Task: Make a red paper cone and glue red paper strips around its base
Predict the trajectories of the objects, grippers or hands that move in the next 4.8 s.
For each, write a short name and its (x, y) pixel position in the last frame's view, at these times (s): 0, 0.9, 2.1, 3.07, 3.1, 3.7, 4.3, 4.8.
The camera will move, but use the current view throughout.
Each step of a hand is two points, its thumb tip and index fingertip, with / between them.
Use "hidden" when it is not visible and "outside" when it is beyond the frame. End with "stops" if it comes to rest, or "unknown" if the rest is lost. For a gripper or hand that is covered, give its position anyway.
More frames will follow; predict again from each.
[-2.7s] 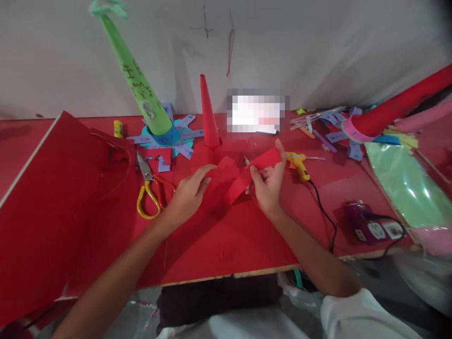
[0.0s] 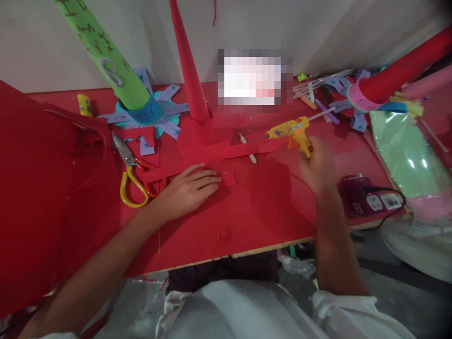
yellow hot glue gun: (293, 130) (261, 161) (257, 164) (267, 153) (268, 153) (266, 163) (283, 155) (299, 159)
left hand: (208, 188)/(218, 189) (208, 190)/(223, 187) (209, 191)/(225, 187) (210, 190)/(224, 186) (210, 191)/(224, 187) (207, 190)/(222, 188) (207, 190)/(222, 187) (207, 186)/(210, 173)
right hand: (296, 149)/(298, 144) (263, 171)/(271, 161) (265, 172)/(264, 166) (269, 167)/(274, 162) (270, 167)/(275, 163) (260, 179)/(272, 167) (274, 173)/(287, 165) (302, 171)/(306, 161)

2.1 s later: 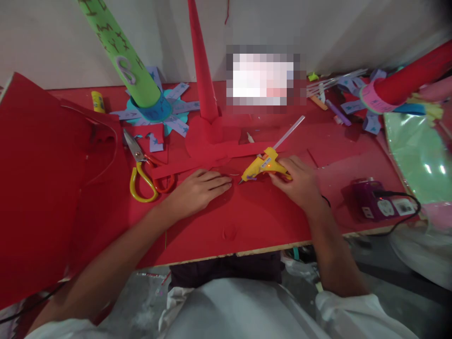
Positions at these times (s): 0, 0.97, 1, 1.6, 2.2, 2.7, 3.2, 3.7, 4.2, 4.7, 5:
yellow hot glue gun: (264, 164) (275, 153) (276, 153) (274, 162) (291, 155) (308, 160) stops
red paper strip: (234, 183) (235, 182) (235, 182) (234, 182) (234, 182) (228, 182) (213, 181) (207, 194) (202, 193) (202, 192) (203, 187)
left hand: (215, 189)/(231, 185) (216, 188)/(230, 185) (216, 188)/(230, 185) (214, 188)/(228, 186) (213, 188)/(228, 186) (213, 183)/(216, 171) (206, 174)/(212, 165) (192, 219)/(203, 209) (185, 200)/(179, 189) (188, 206)/(188, 194) (183, 201)/(191, 183)
right hand: (272, 172)/(272, 166) (276, 166)/(282, 162) (277, 167)/(283, 163) (267, 179)/(279, 167) (282, 173)/(295, 166) (311, 172)/(315, 162) (208, 224)/(206, 200) (210, 221)/(208, 196) (223, 210)/(209, 198) stops

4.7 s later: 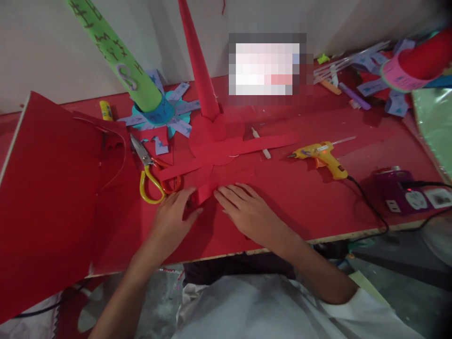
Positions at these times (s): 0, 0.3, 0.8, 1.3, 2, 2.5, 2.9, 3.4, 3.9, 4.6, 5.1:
red paper strip: (208, 191) (209, 186) (223, 190) (233, 188) (237, 216) (234, 206) (231, 197) (230, 196) (230, 197) (230, 199) (226, 201)
left hand: (196, 206)/(196, 194) (190, 201)/(197, 183) (207, 193)/(213, 194) (241, 221)/(247, 219) (225, 221)/(232, 216) (217, 220)/(227, 218) (217, 220)/(229, 212) (218, 222)/(229, 214) (216, 218)/(227, 210) (218, 218)/(227, 210) (206, 205)/(216, 196)
right hand: (229, 208)/(214, 196) (229, 208)/(216, 196) (236, 206)/(226, 196) (242, 219)/(236, 216) (250, 227)/(240, 231) (242, 211)/(238, 204) (242, 204)/(232, 197) stops

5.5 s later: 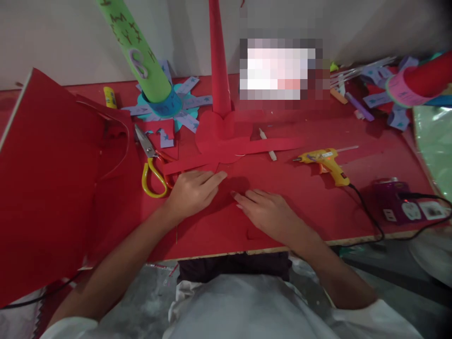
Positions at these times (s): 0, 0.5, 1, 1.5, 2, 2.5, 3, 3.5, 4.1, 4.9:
red paper strip: (235, 193) (237, 202) stops
left hand: (213, 180)/(223, 176) (215, 182)/(225, 180) (218, 189)/(228, 185) (217, 189)/(227, 185) (217, 189)/(227, 186) (219, 189)/(227, 186) (219, 188)/(227, 186) (216, 183)/(212, 186) (220, 194)/(230, 191) (219, 195)/(230, 191)
right hand: (242, 204)/(234, 194) (243, 194)/(237, 195) (244, 194)/(234, 193) (244, 194)/(233, 194) (244, 194)/(233, 193) (244, 192)/(235, 190) (245, 187)/(236, 186) (248, 187)/(236, 185) (249, 181)/(241, 182) (258, 172)/(248, 164)

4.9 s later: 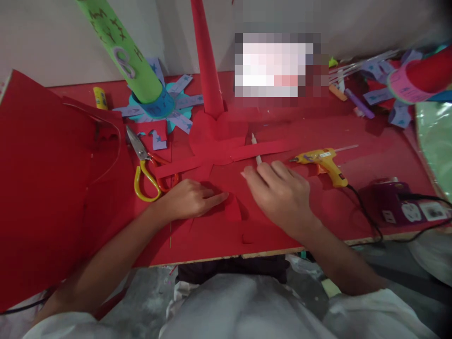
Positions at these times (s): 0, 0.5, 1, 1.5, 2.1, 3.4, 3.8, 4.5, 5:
white pen: (256, 149) (256, 148) (254, 143) (269, 133) (287, 126) (270, 142) (259, 151) (232, 179) (228, 183)
red paper strip: (261, 149) (261, 149) (263, 145) (259, 141) (273, 124) (247, 147) stops
right hand: (252, 175)/(242, 166) (240, 174)/(238, 178) (257, 163)/(246, 144) (270, 152)/(257, 143) (294, 130)/(288, 124) (294, 149)/(287, 152) (264, 159)/(258, 141) (224, 186)/(223, 189) (222, 186)/(223, 193)

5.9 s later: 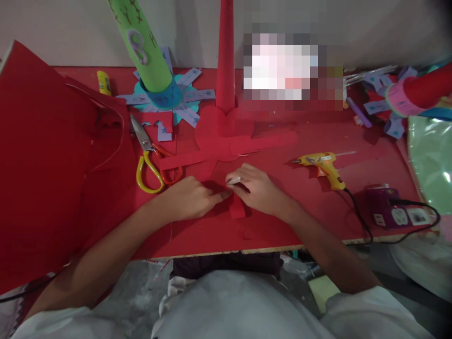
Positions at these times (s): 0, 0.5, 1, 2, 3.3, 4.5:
white pen: (234, 181) (240, 177) (247, 172) stops
left hand: (214, 196)/(227, 194) (211, 195)/(227, 193) (212, 194)/(228, 193) (211, 194)/(227, 192) (235, 205)/(219, 204) (231, 201)/(220, 207)
right hand: (231, 183)/(229, 189) (233, 182)/(234, 188) (237, 179)/(238, 183) (238, 179)/(239, 184) (249, 185)/(248, 196) (250, 185)/(252, 200)

